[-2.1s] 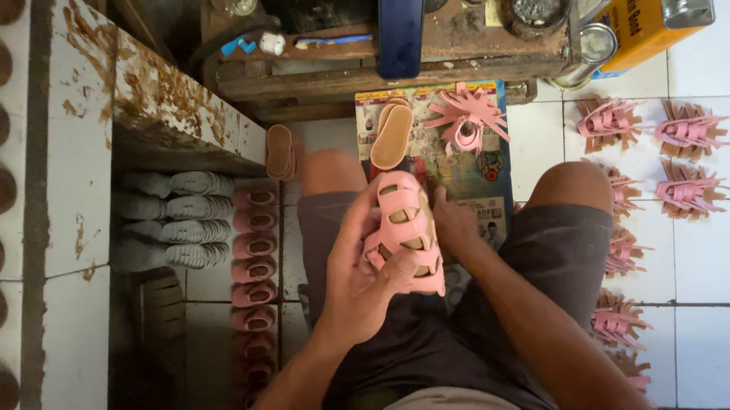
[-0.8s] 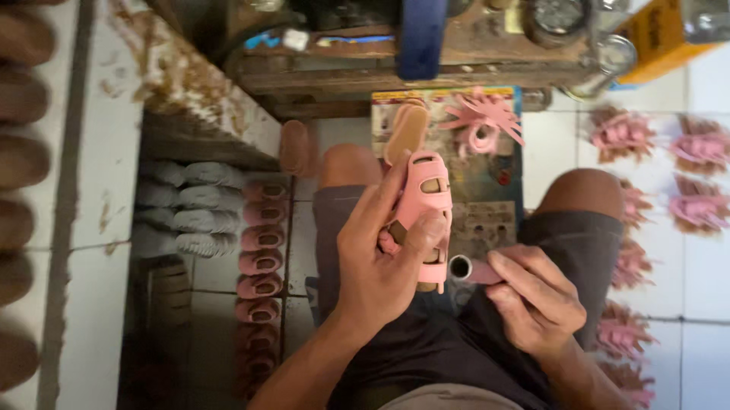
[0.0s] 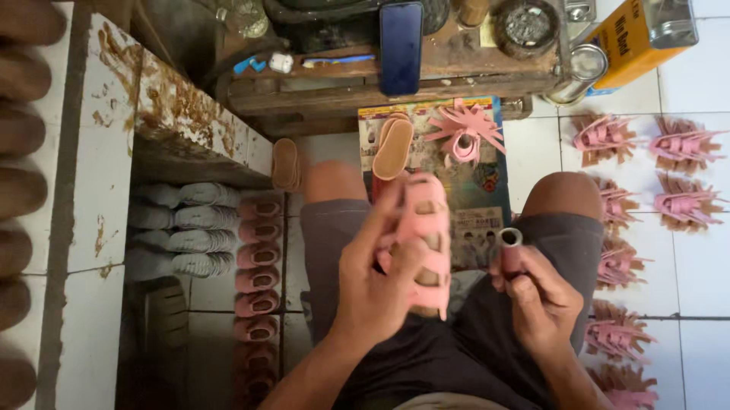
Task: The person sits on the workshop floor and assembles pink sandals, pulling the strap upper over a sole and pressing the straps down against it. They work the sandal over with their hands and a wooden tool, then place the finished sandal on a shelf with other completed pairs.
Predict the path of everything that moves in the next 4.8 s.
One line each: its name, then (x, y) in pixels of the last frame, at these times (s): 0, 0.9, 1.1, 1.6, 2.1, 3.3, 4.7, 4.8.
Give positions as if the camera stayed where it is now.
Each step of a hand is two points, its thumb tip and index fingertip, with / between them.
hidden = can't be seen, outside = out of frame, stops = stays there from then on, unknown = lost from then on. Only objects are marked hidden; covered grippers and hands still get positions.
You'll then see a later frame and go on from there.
pink sandal on a wooden last: (423, 245) (445, 276) (439, 265) (446, 270) (445, 272) (410, 225) (425, 228) (429, 226)
short metal pipe tool: (512, 254) (477, 304) (517, 256) (481, 298) (509, 268) (505, 215) (480, 258) (483, 304)
left hand: (419, 241)/(399, 177) (459, 313)/(455, 218) (467, 320)/(458, 220) (460, 308)/(464, 223) (463, 313)/(465, 225) (383, 203)/(398, 191) (401, 209)/(423, 188) (407, 203)/(437, 189)
right hand: (515, 281)/(500, 255) (501, 303)/(506, 267) (518, 267)/(520, 239) (492, 293)/(497, 260) (516, 270)/(520, 247) (505, 239)/(499, 214) (495, 265)/(494, 239) (497, 285)/(498, 261)

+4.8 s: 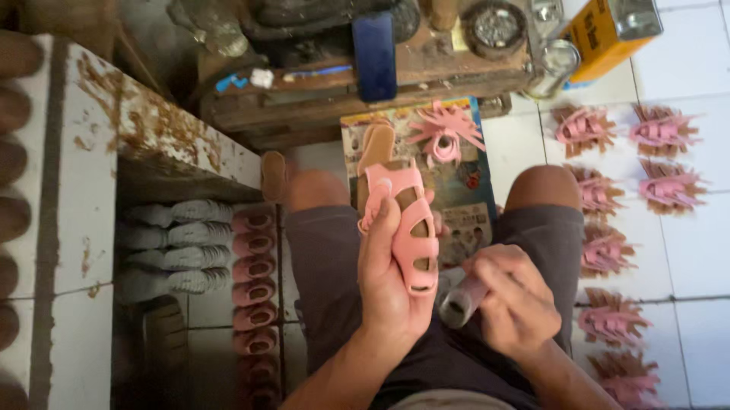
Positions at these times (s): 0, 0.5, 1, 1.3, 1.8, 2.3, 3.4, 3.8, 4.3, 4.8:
pink sandal on a wooden last: (406, 225) (408, 229) (395, 223) (413, 227) (404, 239) (403, 243) (407, 256) (393, 259) (392, 260) (405, 274)
short metal pipe tool: (465, 298) (433, 297) (463, 266) (460, 276) (458, 265) (484, 266) (485, 236) (426, 248) hidden hidden
left hand: (382, 204)/(411, 189) (384, 206)/(405, 187) (376, 214)/(403, 187) (397, 226)/(416, 187) (384, 242)/(406, 199) (381, 224)/(407, 187) (412, 256)/(397, 203) (398, 250)/(382, 215) (383, 250)/(376, 224) (372, 255)/(379, 238)
right hand: (478, 279)/(476, 255) (462, 285)/(463, 263) (466, 268)/(465, 245) (465, 274)/(468, 250) (469, 267)/(466, 243) (489, 267)/(487, 242) (497, 238)/(494, 214) (443, 259)/(439, 234) (428, 227)/(420, 214) (442, 269)/(423, 246)

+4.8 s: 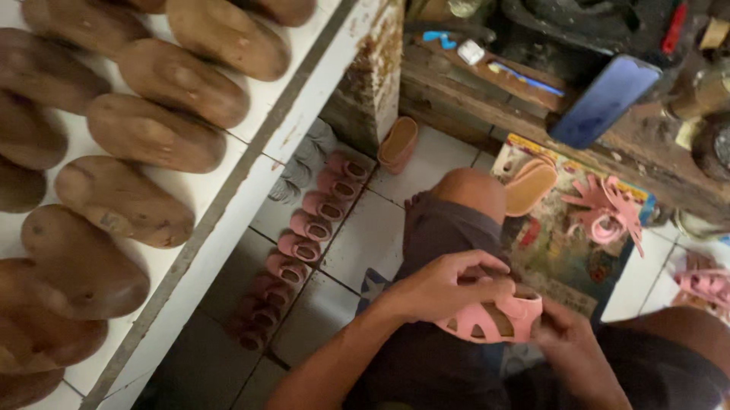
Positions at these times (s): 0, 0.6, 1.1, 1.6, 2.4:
pink sandal on a wooden last: (496, 315) (371, 266) hidden hidden hidden
left hand: (496, 284)/(502, 271) (360, 280)/(364, 240) (206, 349)/(206, 349) (211, 333)/(211, 335) (506, 188)/(509, 169)
right hand: (527, 332)/(516, 298) (457, 295)/(474, 266) unknown

